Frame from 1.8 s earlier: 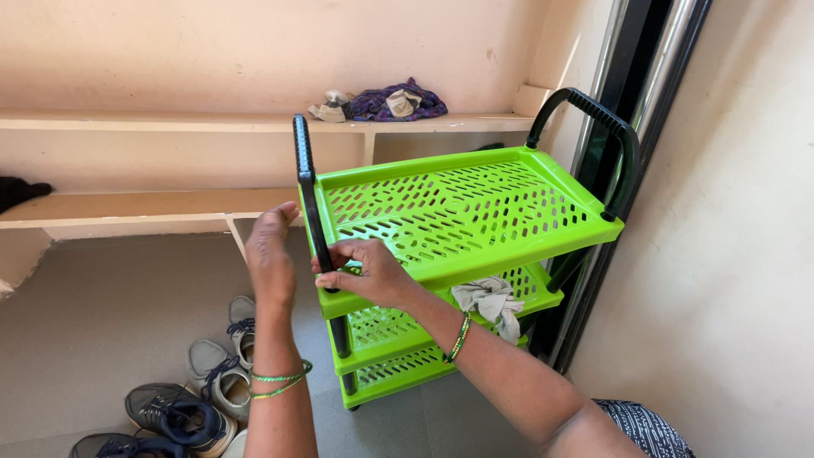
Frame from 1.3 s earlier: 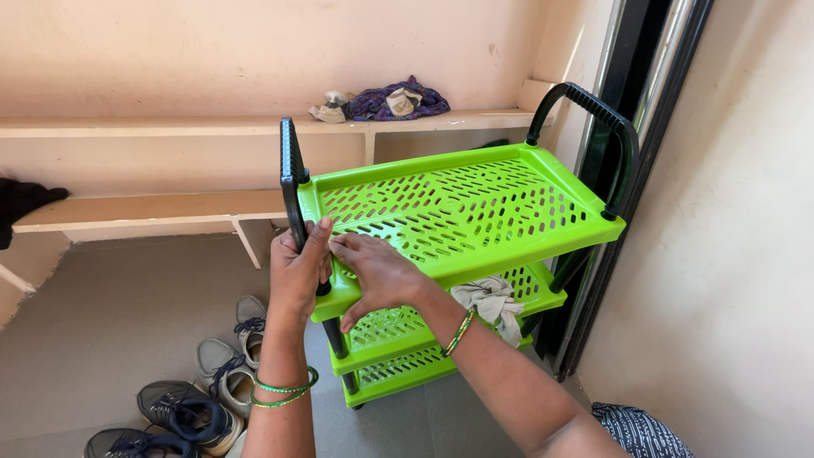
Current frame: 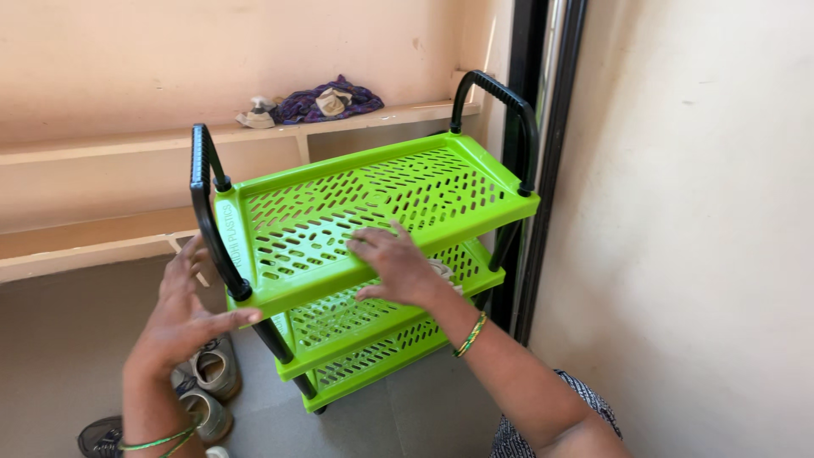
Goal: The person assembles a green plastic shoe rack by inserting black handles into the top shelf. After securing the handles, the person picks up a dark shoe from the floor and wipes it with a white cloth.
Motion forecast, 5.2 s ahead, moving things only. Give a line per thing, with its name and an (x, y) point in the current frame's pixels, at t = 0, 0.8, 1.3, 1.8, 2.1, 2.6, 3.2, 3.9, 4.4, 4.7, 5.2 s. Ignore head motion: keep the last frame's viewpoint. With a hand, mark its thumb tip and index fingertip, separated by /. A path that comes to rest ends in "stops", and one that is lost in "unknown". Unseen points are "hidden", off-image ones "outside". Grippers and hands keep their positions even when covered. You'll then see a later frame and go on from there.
green plastic shoe rack: (375, 242) (374, 251) (367, 240) (368, 239) (367, 239) (370, 236) (360, 232) (330, 240) stops
black rack handle: (501, 92) (501, 92) (501, 92) (501, 92) (501, 92) (501, 92) (501, 92) (425, 122) (475, 93) (478, 84) (478, 65)
left hand: (255, 316)/(192, 237) (242, 304)/(208, 256) (234, 280)/(202, 252) (240, 279)/(206, 255) (240, 274)/(175, 244) (259, 260)/(225, 258) (423, 181)/(395, 170) (390, 155)/(371, 153) (427, 145)/(410, 139) (432, 140)/(416, 135) (424, 145)/(408, 144)
right hand: (357, 302)/(349, 244) (446, 245)/(456, 219) (441, 233)/(445, 210) (437, 229)/(443, 210) (430, 230)/(443, 211) (458, 201)/(483, 167) (485, 191)/(502, 177) (481, 204)/(494, 209) (485, 194)/(485, 201) (484, 193)/(483, 198) (485, 186)/(483, 187)

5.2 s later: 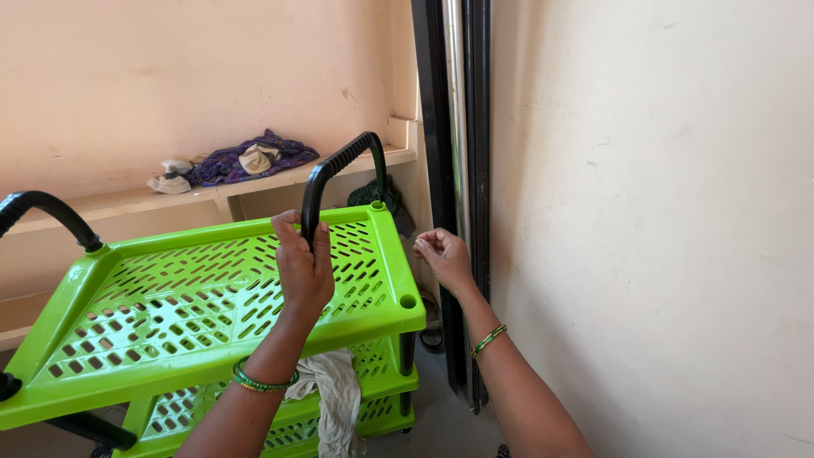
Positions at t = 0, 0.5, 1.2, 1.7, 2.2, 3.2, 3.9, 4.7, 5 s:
black rack handle: (346, 153) (361, 162) (384, 181) (405, 185) (391, 179) (402, 192) (396, 168) (382, 156) (378, 152)
left hand: (322, 222)/(304, 222) (340, 227)/(320, 221) (378, 260)/(360, 246) (420, 268)/(397, 248) (376, 250)/(359, 233) (421, 282)/(398, 277) (430, 269)/(411, 255) (415, 254)/(400, 233) (411, 258)/(399, 230)
right hand: (419, 241)/(418, 242) (413, 222)/(415, 212) (371, 164)/(385, 175) (365, 167)/(378, 182) (369, 166)/(378, 181) (362, 176)/(375, 184) (422, 235)/(394, 231) (402, 232)/(387, 227) (400, 233)/(384, 230)

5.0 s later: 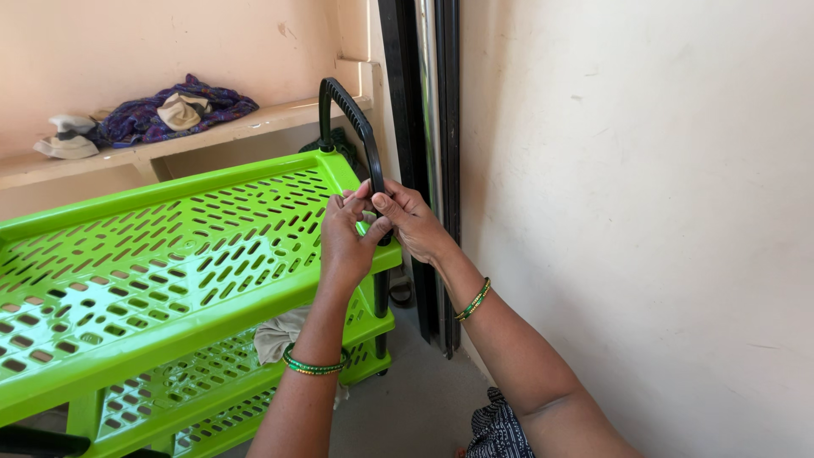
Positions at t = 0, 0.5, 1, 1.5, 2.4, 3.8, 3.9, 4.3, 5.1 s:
green plastic shoe rack: (184, 299) (184, 299) (184, 299) (184, 299) (184, 299) (189, 288) stops
black rack handle: (348, 106) (361, 117) (359, 114) (358, 117) (352, 127) (318, 197) (319, 195) (322, 196) (323, 190)
left hand: (390, 222)/(375, 194) (402, 233)/(378, 223) (361, 222)/(349, 205) (345, 214)/(334, 201) (347, 119)/(338, 119) (353, 175)/(331, 175) (353, 179)/(331, 177) (350, 170)/(344, 176) (355, 174)/(333, 177)
right hand: (377, 196)/(359, 194) (357, 161)/(377, 185) (358, 170)/(370, 187) (357, 172)/(374, 191) (346, 203)/(363, 217) (333, 239)/(321, 234) (333, 242)/(321, 234) (336, 236)/(328, 227) (342, 236)/(322, 230)

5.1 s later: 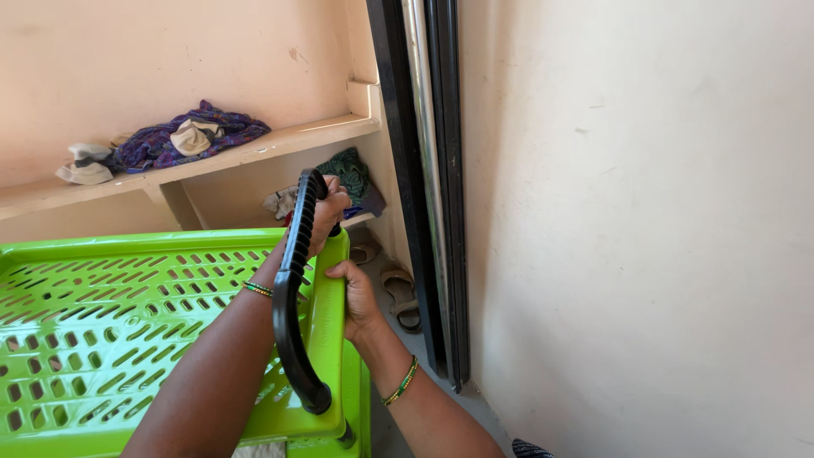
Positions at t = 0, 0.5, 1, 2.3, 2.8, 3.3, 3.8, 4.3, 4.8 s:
green plastic shoe rack: (153, 337) (125, 375) (124, 397) (175, 317) (170, 357) stops
black rack handle: (300, 229) (314, 235) (316, 127) stops
white cloth: (261, 450) (261, 450) (261, 450) (261, 450) (261, 450) (232, 414) outside outside outside
left hand: (350, 200)/(325, 205) (342, 240)/(325, 215) outside/(183, 374) (217, 331)/(237, 290) (234, 338)/(225, 310) outside outside outside outside
right hand: (332, 270)/(312, 262) (346, 283)/(340, 281) (366, 293)/(355, 284) (412, 199)/(399, 201) (340, 304)/(352, 285) (320, 347)/(311, 328) (244, 406)/(248, 365) outside/(190, 427) outside

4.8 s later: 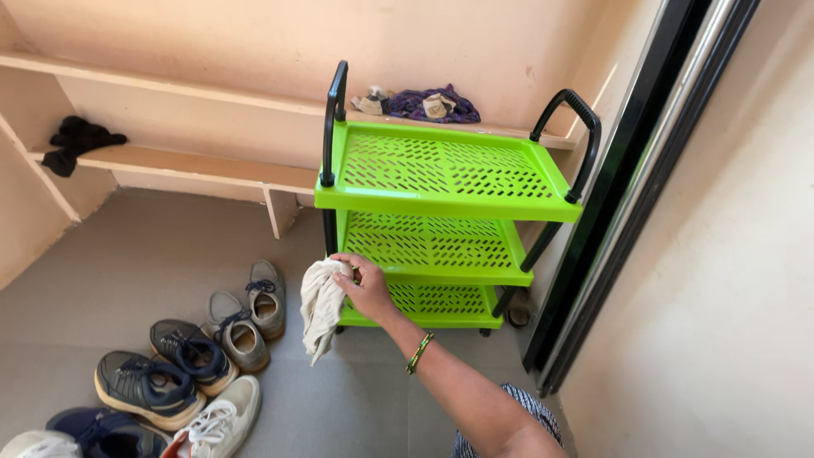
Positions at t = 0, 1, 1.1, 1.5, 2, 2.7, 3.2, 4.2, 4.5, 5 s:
white cloth: (322, 303) (329, 250) (325, 253) (314, 262) (295, 278) (289, 300) (257, 337) (244, 340) (262, 334) (307, 357)
dark sneaker with cream sole: (147, 388) (147, 388) (147, 388) (147, 388) (147, 388) (147, 388) (175, 357) (186, 366) (190, 363) (204, 315)
dark sneaker with cream sole: (192, 355) (192, 355) (192, 355) (192, 355) (192, 355) (192, 355) (192, 355) (217, 314) (231, 317) (291, 323)
left hand: (324, 375)/(298, 314) (309, 268)/(314, 265) (308, 266)/(314, 262) (298, 260)/(305, 256) (288, 276)/(282, 262) (219, 310)/(208, 309) (228, 352)/(214, 349) (209, 382)/(207, 379) (203, 371)/(193, 366) (207, 335)/(199, 316)
right hand: (334, 277)/(332, 260) (354, 233)/(361, 243) (346, 239)/(355, 243) (322, 259)/(333, 237) (298, 287)/(295, 267) (299, 284)/(293, 291) (253, 351)/(251, 332) (251, 363)/(251, 347) (267, 347)/(267, 333) (312, 362)/(316, 347)

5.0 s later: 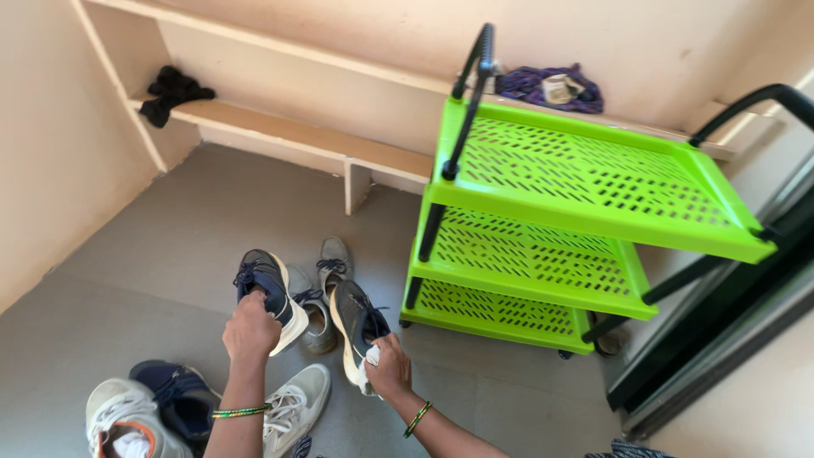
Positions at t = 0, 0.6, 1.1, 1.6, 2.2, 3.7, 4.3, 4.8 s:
white cloth: (370, 365) (400, 368) (486, 314) (573, 277) (558, 248) (540, 191) (542, 200) (531, 213)
dark sneaker with cream sole: (267, 295) (353, 310) hidden outside (734, 210) (665, 182) (639, 175) (630, 179)
dark sneaker with cream sole: (357, 326) (372, 350) (391, 314) stops
left hand: (270, 318)/(263, 297) (287, 299)/(280, 279) (423, 369)/(424, 342) (502, 270)/(527, 258) (520, 243)/(461, 197) (494, 222)/(463, 200) (477, 213)/(471, 209) (475, 214)/(476, 213)
right hand: (367, 360)/(373, 345) (391, 356)/(393, 343) (495, 271)/(482, 268) (628, 231)/(584, 231) (586, 222)/(578, 215) (527, 219)/(529, 186) (536, 227)/(531, 196) (529, 242)/(514, 219)

